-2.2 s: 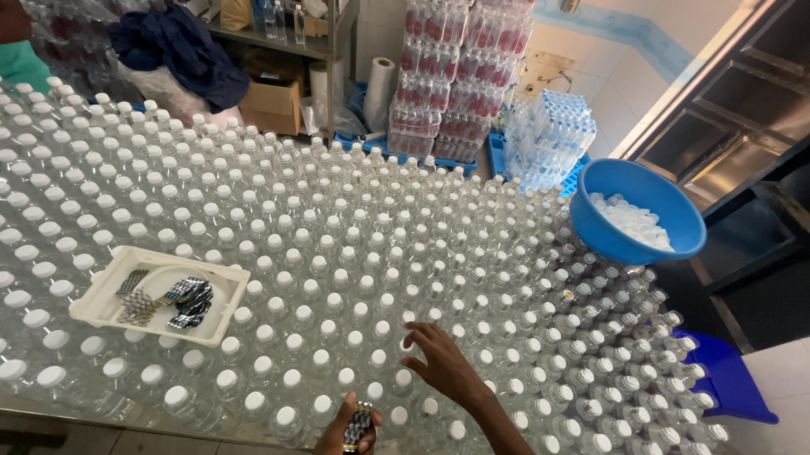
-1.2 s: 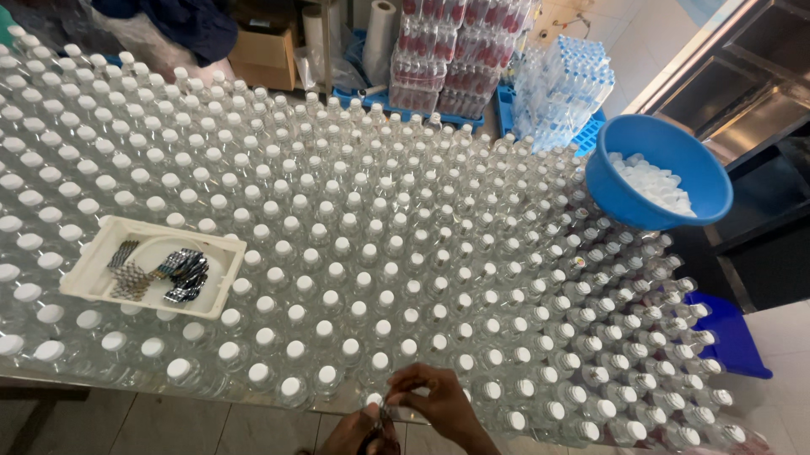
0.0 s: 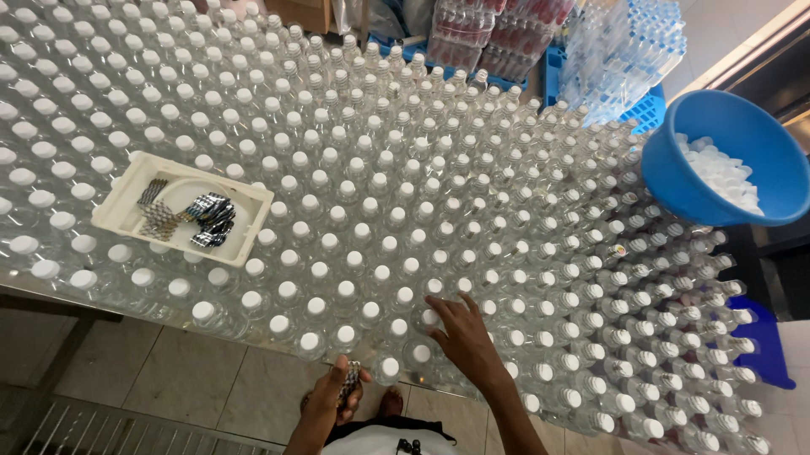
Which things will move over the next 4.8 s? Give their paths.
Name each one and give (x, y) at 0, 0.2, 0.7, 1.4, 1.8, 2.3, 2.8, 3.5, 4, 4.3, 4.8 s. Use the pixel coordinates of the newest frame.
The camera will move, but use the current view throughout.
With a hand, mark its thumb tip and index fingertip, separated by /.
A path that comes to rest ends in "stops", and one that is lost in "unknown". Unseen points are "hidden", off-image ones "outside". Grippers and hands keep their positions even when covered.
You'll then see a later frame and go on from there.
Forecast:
bundle of patterned cap seal sleeves: (349, 379) (364, 383) (390, 404) (364, 381) (369, 382) (375, 384) (376, 412) (353, 395) (371, 394) (368, 396) (352, 385)
left hand: (343, 364)/(371, 389) (357, 360)/(389, 396) (392, 380)/(411, 419) (359, 364)/(384, 397) (364, 365)/(388, 397) (371, 366)/(395, 400) (384, 387)/(398, 427) (349, 373)/(380, 388) (368, 381)/(389, 365) (367, 383)/(384, 364) (340, 369)/(382, 370)
right hand: (427, 340)/(427, 308) (394, 378)/(395, 353) (401, 389)/(405, 370) (426, 374)/(424, 359) (421, 371)/(421, 352) (416, 377)/(417, 351) (393, 398)/(391, 380) (395, 384)/(388, 370) (390, 386)/(391, 363) (390, 390)/(385, 367) (378, 403)/(381, 363)

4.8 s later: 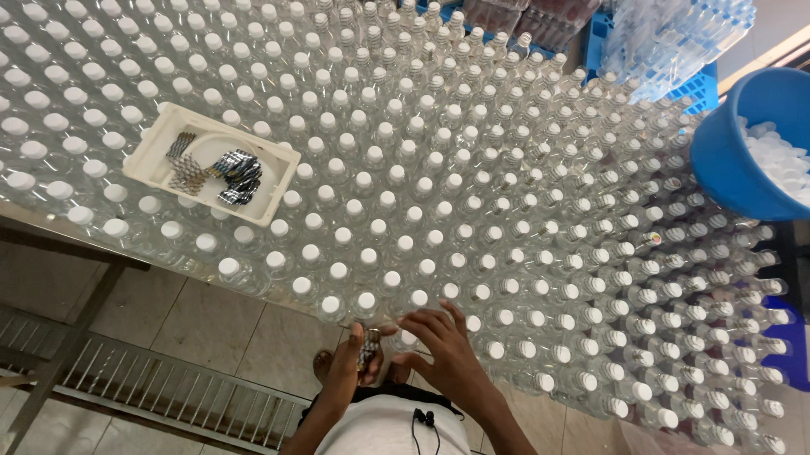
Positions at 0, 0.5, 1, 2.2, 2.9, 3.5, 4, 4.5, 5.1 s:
bundle of patterned cap seal sleeves: (368, 350) (386, 362) (368, 342) (384, 348) (370, 342) (354, 344) (341, 341) (290, 342) (234, 342)
left hand: (358, 333)/(398, 337) (381, 343)/(411, 381) (360, 326)/(391, 353) (386, 327)/(406, 342) (366, 320)/(394, 350) (350, 324)/(379, 352) (336, 319)/(367, 347) unknown
right hand: (394, 369)/(399, 331) (395, 359)/(397, 338) (420, 299)/(420, 287) (392, 350)/(390, 318) (428, 263)/(424, 253) (429, 282)/(432, 281) (433, 279)/(431, 281) (430, 285)/(421, 256) (311, 216)/(312, 227)

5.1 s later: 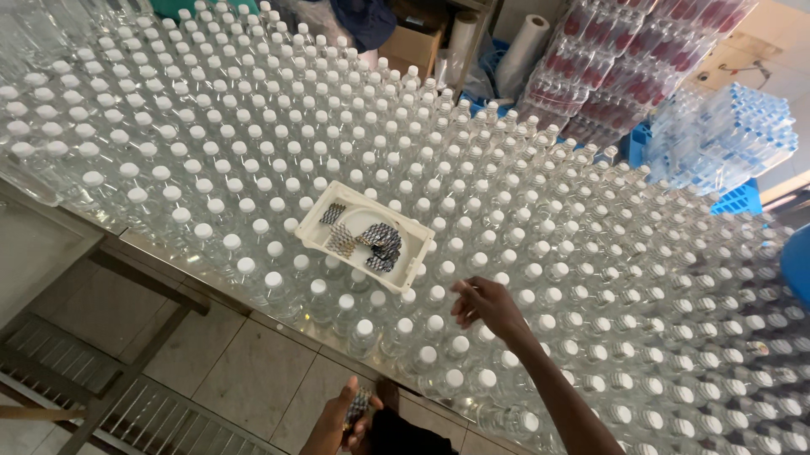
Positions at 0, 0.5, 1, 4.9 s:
bundle of patterned cap seal sleeves: (358, 404) (310, 360) (262, 317) (467, 387)
white plastic tray of seals: (366, 236) (363, 238) (336, 228) (268, 193)
right hand: (460, 292)/(452, 301) (418, 254)/(424, 264) (393, 256)/(387, 263) (551, 344)/(558, 330)

